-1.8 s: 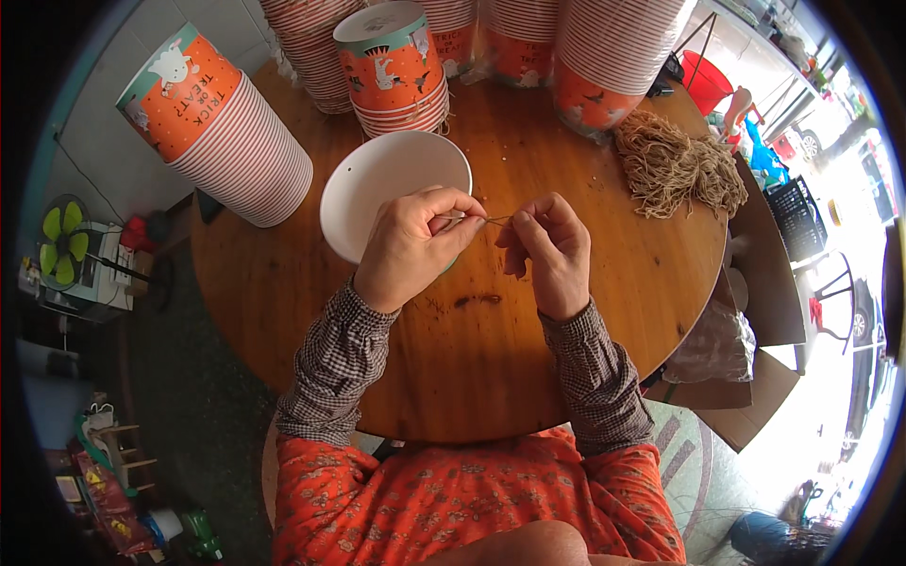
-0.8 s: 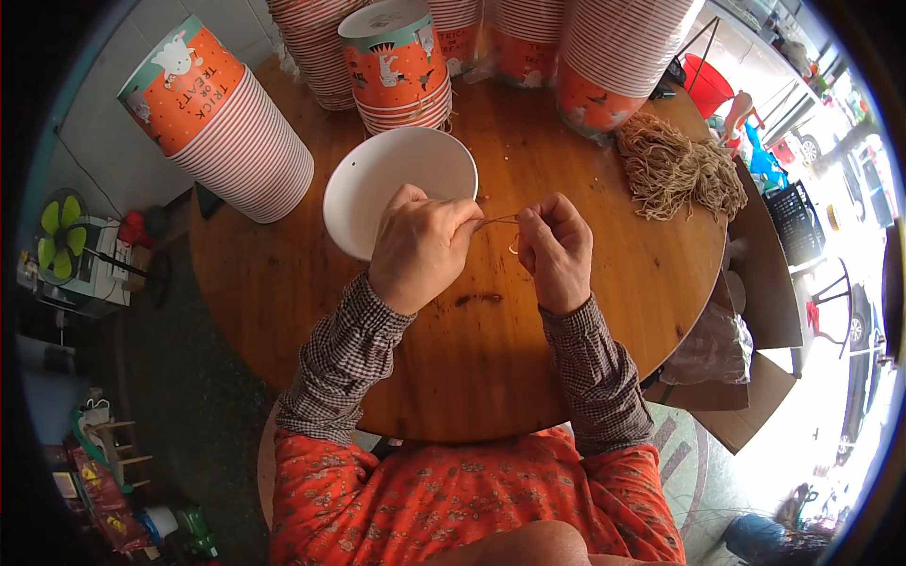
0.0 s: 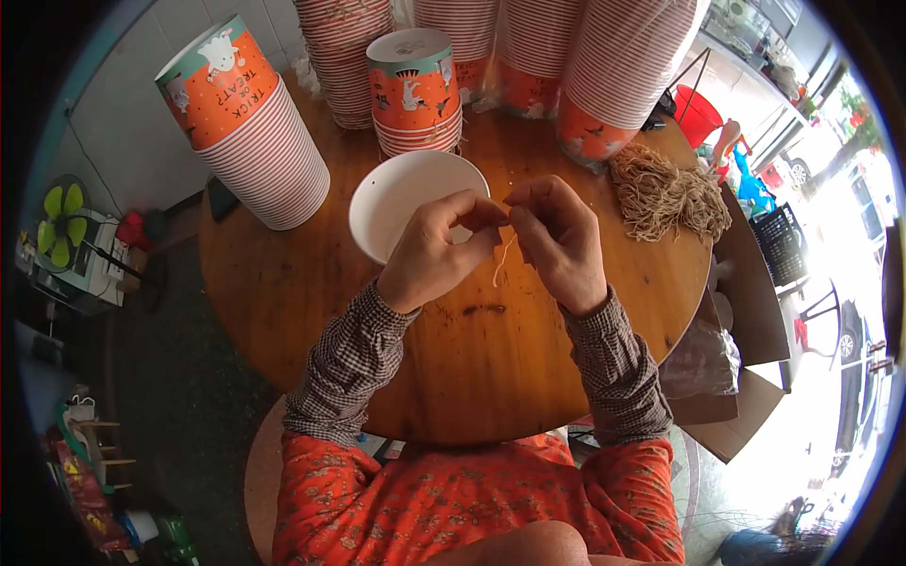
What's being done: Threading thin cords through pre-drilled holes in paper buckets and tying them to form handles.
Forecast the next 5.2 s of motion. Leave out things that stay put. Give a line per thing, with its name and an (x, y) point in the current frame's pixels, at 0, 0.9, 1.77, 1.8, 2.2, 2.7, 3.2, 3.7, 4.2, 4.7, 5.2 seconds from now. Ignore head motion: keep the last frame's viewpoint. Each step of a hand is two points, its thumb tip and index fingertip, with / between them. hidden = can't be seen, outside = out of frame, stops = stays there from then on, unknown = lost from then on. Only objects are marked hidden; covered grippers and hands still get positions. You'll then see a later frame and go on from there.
orange Halloween paper bucket: (418, 212) (431, 217) (481, 256) (483, 256) (484, 252) (484, 252) (484, 252) (484, 252) (484, 252) (484, 252) (503, 246)
thin tan cord: (508, 238) (529, 206) (521, 224) (519, 219) (529, 204) (592, 259) (523, 220) (514, 258) (521, 271) (521, 275) (559, 219)
left hand: (494, 230)/(501, 222) (468, 244)/(465, 242) (467, 190)/(467, 168) (458, 181)/(456, 160) (514, 250)/(521, 255) (512, 232)/(521, 204) (505, 219)/(508, 259) (497, 213)/(494, 250) (508, 229)/(494, 262) (512, 242)/(503, 239) (446, 194)/(437, 171)
right hand: (516, 213)/(514, 204) (574, 174)/(563, 149) (522, 139)/(519, 126) (518, 137)/(516, 122) (548, 64)/(535, 56) (604, 114)/(597, 129) (560, 154)/(546, 169) (527, 245)/(524, 242) (527, 253)/(521, 254) (524, 247)/(521, 238) (572, 162)/(569, 165)

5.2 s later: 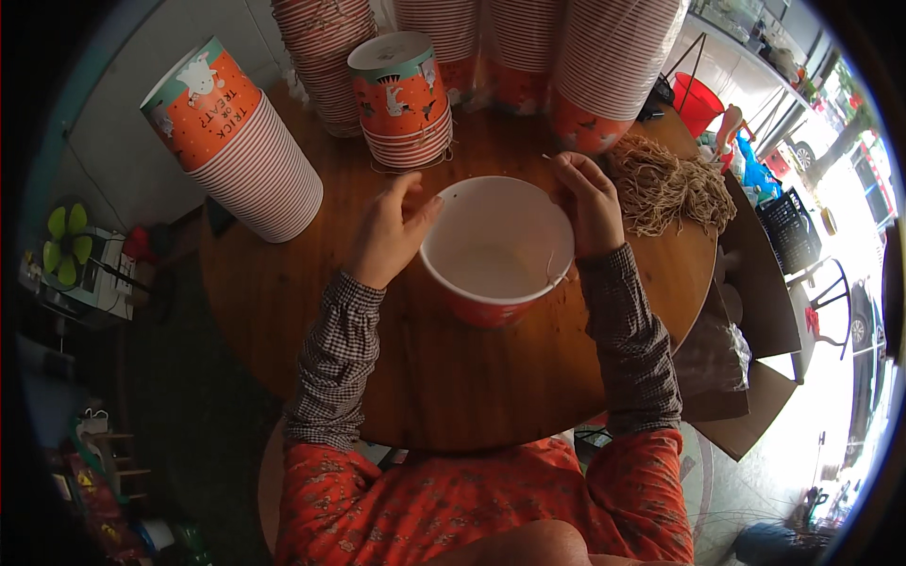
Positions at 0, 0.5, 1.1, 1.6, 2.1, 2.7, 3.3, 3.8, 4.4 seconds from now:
orange Halloween paper bucket: (495, 249) (467, 268) (444, 178) (440, 193) (441, 190) (440, 199) (452, 258) (456, 247) (469, 232)
thin tan cord: (551, 219) (500, 197) (476, 212) (467, 223) (463, 221) (471, 224) (485, 233) (503, 236) (507, 237)
left hand: (433, 200)/(423, 177) (447, 214)/(460, 201) (432, 229)/(445, 231) (441, 241)/(454, 236) (449, 250)/(458, 243) (453, 253)/(462, 245) (468, 251)/(487, 236) (479, 226)/(496, 215) (493, 230)/(496, 229)
right hand: (562, 159)/(559, 162) (523, 172)/(516, 174) (487, 216)/(492, 208) (478, 224)/(477, 206) (478, 222)/(483, 208) (483, 228)/(481, 209) (492, 233)/(488, 224) (512, 234)/(509, 230) (515, 244)/(515, 237)

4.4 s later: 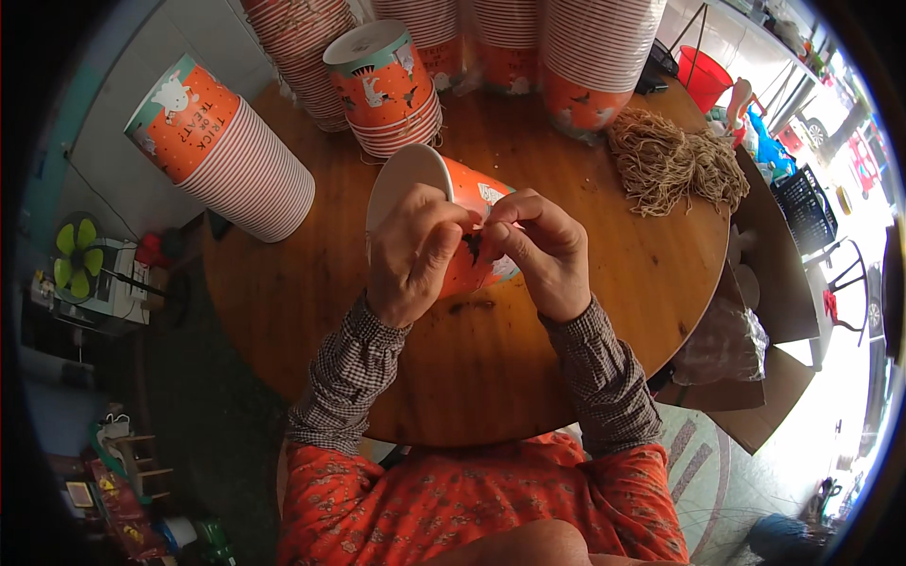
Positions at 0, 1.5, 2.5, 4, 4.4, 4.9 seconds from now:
orange Halloween paper bucket: (446, 222) (460, 222) (453, 191) (432, 238) (446, 220) (451, 234)
thin tan cord: (481, 226) (480, 232) (495, 216) (509, 234) (518, 213) (523, 230)
left hand: (463, 221)/(470, 218) (466, 233)/(462, 232) (465, 237)/(459, 227) (494, 232)/(496, 222) (486, 200)/(484, 200) (507, 225)/(508, 220)
right hand: (492, 233)/(491, 226) (489, 233)/(493, 228) (509, 216)/(509, 218) (513, 223)/(512, 228) (540, 220)/(535, 218) (529, 229)/(531, 219)

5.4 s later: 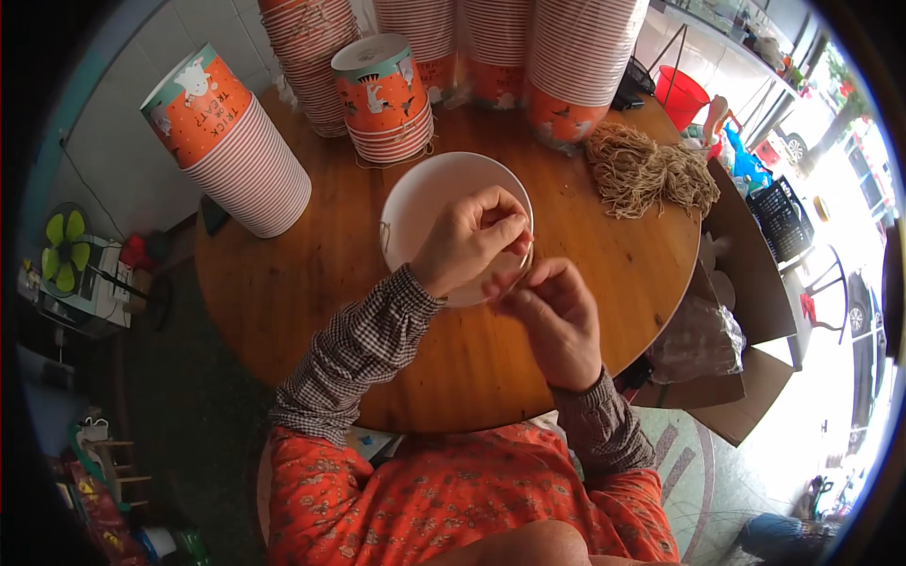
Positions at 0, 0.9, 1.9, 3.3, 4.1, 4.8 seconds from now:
orange Halloween paper bucket: (456, 229) (454, 239) (474, 242) (486, 238) stops
thin tan cord: (524, 269) (516, 224) (537, 246) (557, 225) (535, 234) (532, 228)
left hand: (521, 219)/(522, 225) (504, 212)/(513, 207) (530, 270)/(527, 263) (548, 240)/(552, 234) (519, 235)/(524, 223) (527, 230)/(539, 221)
right hand: (520, 294)/(531, 280) (521, 239)/(521, 211) (548, 243)/(547, 234) (572, 214)/(563, 205) (548, 216)/(537, 213) (538, 208)/(525, 210)

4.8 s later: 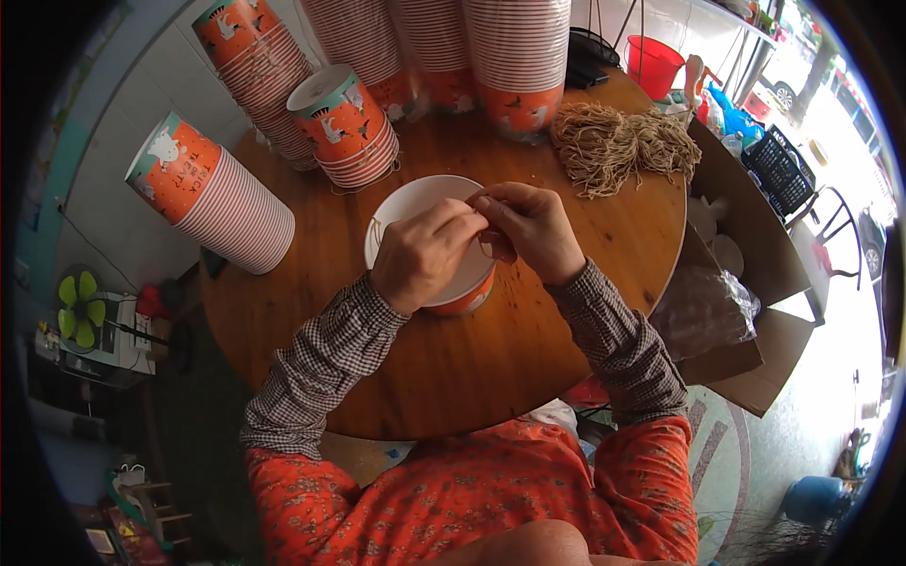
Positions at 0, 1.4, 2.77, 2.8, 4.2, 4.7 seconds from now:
thin tan cord: (478, 226) (478, 238) (468, 251) stops
left hand: (471, 229)/(479, 219) (470, 237)/(467, 233) (464, 252)/(471, 236) (464, 253)/(472, 236) (463, 260)/(475, 240) (457, 249)/(466, 243)
right hand: (482, 205)/(472, 209) (483, 229)/(478, 218) (488, 263)/(488, 254) (489, 262)/(488, 254) (484, 269)/(482, 256) (487, 273)/(487, 261)

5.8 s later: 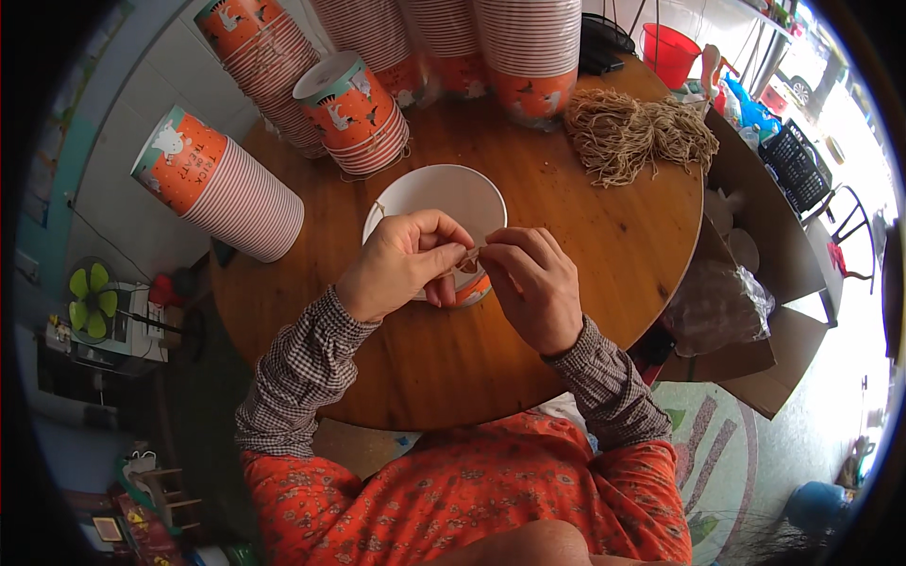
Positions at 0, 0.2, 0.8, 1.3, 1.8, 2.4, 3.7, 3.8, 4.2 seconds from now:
left hand: (463, 252)/(468, 249) (456, 262)/(462, 253) (468, 269)/(467, 246) (447, 238)/(458, 229) (457, 230)/(462, 225) (457, 235)/(463, 233) (474, 239)/(477, 238) stops
right hand: (490, 265)/(489, 254) (489, 269)/(488, 259) (484, 264)/(484, 255) (481, 262)/(482, 252) (490, 258)/(493, 238) (506, 251)/(506, 231) (487, 237)/(490, 229) stops

